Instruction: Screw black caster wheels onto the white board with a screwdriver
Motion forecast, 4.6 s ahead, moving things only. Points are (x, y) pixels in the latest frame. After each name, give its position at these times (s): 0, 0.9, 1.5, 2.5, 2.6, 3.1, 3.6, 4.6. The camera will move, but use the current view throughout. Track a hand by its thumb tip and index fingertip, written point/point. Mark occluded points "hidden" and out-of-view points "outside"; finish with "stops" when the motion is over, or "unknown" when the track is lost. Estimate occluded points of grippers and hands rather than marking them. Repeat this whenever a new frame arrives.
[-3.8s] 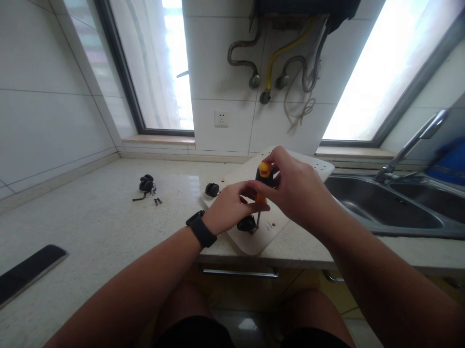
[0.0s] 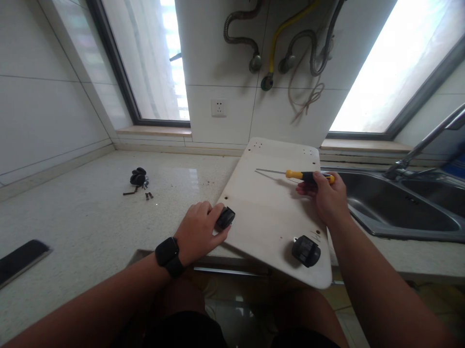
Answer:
small metal screw: hidden hidden hidden hidden hidden hidden (144, 188) (209, 186)
left hand: (227, 226)/(223, 211) (227, 226)/(222, 211) (179, 187)/(177, 188) (137, 192)/(142, 187) (135, 193)/(140, 187) (145, 189)/(144, 188) (145, 189)/(143, 191) (206, 187)/(205, 189)

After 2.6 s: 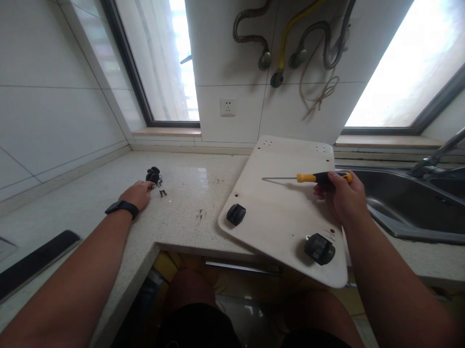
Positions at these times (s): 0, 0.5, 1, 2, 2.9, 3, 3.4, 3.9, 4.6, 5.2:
yellow and black screwdriver: (307, 178) (307, 178) (307, 179) (313, 179) (350, 225) (351, 229) (349, 232) (350, 234) (364, 217) (367, 212)
small metal screw: hidden hidden (158, 186) (221, 183) (266, 214) (266, 215) (267, 215) (267, 216) (294, 187) (298, 181)
left hand: (151, 190)/(155, 185) (159, 187)/(158, 186) (160, 187)/(157, 188) (217, 184)/(217, 187) (263, 212)/(262, 216) (263, 212)/(262, 217) (262, 214)/(262, 218) (264, 217)/(264, 221) (278, 236)/(284, 227) (310, 257)/(317, 229)
right hand: (325, 173)/(334, 175) (325, 174)/(332, 174) (325, 174)/(333, 174) (336, 172)/(340, 174) (404, 227)/(392, 222) (405, 231)/(395, 227) (404, 238)/(394, 232) (405, 238)/(399, 238) (420, 227)/(391, 241) (412, 218)/(390, 232)

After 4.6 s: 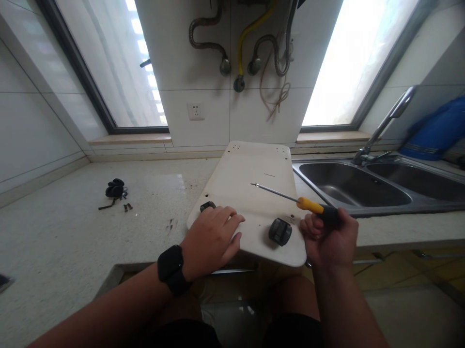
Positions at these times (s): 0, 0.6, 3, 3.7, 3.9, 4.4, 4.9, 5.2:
white board with black caster wheels: (253, 190) (255, 192) (253, 171) (267, 170) (267, 170) (251, 188) (241, 189) (232, 192)
yellow and black screwdriver: (308, 205) (310, 200) (351, 185) (307, 178) (314, 182) (316, 187) (308, 186) (297, 180)
small metal screw: (254, 185) (256, 179) (282, 191) (261, 173) (264, 174) (263, 181) (259, 182) (251, 178)
left hand: (239, 234)/(245, 224) (267, 249)/(272, 221) (290, 255)/(295, 235) (322, 277)/(321, 256) (257, 172)/(256, 188) (226, 168)/(214, 161) (214, 174)/(202, 166) (202, 180)/(188, 169)
right hand: (344, 207)/(328, 222) (339, 201)/(326, 215) (398, 172)/(398, 164) (338, 170)/(334, 179) (348, 174)/(344, 183) (352, 179)/(346, 186) (341, 178)/(338, 184) (324, 171)/(323, 177)

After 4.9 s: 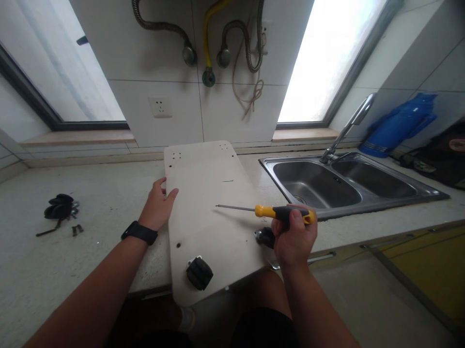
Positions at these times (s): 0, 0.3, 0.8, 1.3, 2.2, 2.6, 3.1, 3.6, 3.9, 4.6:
white board with black caster wheels: (210, 199) (199, 204) (195, 204) stops
yellow and black screwdriver: (265, 211) (256, 203) (259, 199) (285, 210) (268, 214) (268, 214) (267, 214) (265, 214) (266, 213) (261, 215)
small metal screw: (217, 206) (210, 201) (212, 194) (241, 215) (238, 222) (238, 222) stops
left hand: (177, 189)/(165, 178) (161, 198)/(146, 185) (213, 243)/(220, 236) (211, 239)/(218, 235) stops
right hand: (293, 207)/(293, 209) (280, 197)/(280, 200) (285, 193)/(283, 196) (312, 196)/(312, 194) (280, 205)/(286, 202) (281, 204)/(287, 201) (279, 204)/(285, 204) (277, 205)/(282, 203) (278, 202)/(284, 201) (271, 205)/(278, 204)

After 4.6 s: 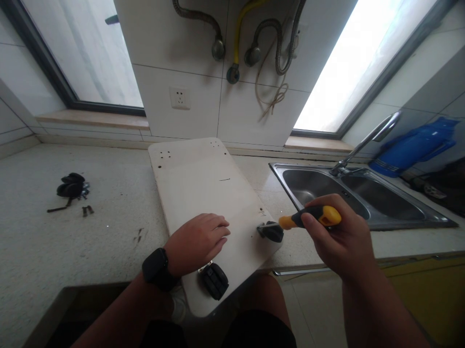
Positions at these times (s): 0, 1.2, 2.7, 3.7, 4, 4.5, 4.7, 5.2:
yellow and black screwdriver: (288, 222) (293, 214) (293, 217) (294, 216) (293, 220) (291, 220) (292, 216) (296, 220)
small metal screw: (259, 227) (264, 229) (263, 228) (265, 230) (265, 231) (265, 233) (266, 233) (268, 235)
right hand: (300, 214)/(307, 214) (317, 213)/(317, 177) (315, 218)/(316, 194) (319, 212)/(316, 182) (312, 218)/(307, 197) (307, 216)/(301, 194) (313, 212)/(307, 176) (320, 216)/(308, 182)

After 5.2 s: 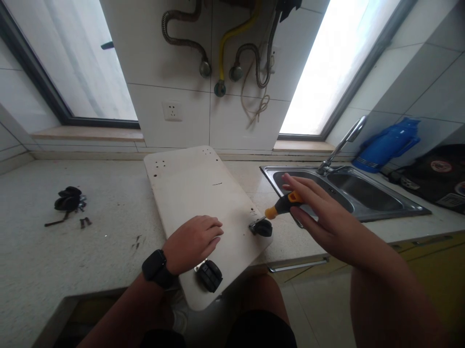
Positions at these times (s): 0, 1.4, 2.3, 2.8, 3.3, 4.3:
left hand: (218, 237)/(223, 236) (274, 217)/(277, 215) (270, 225)/(271, 218) (268, 222)/(273, 221) (267, 223)/(270, 220) (266, 224)/(269, 222)
right hand: (291, 207)/(279, 179) (291, 202)/(282, 194) (277, 192)/(295, 201) (286, 198)/(288, 197) (285, 199)/(291, 197) (284, 203)/(295, 203)

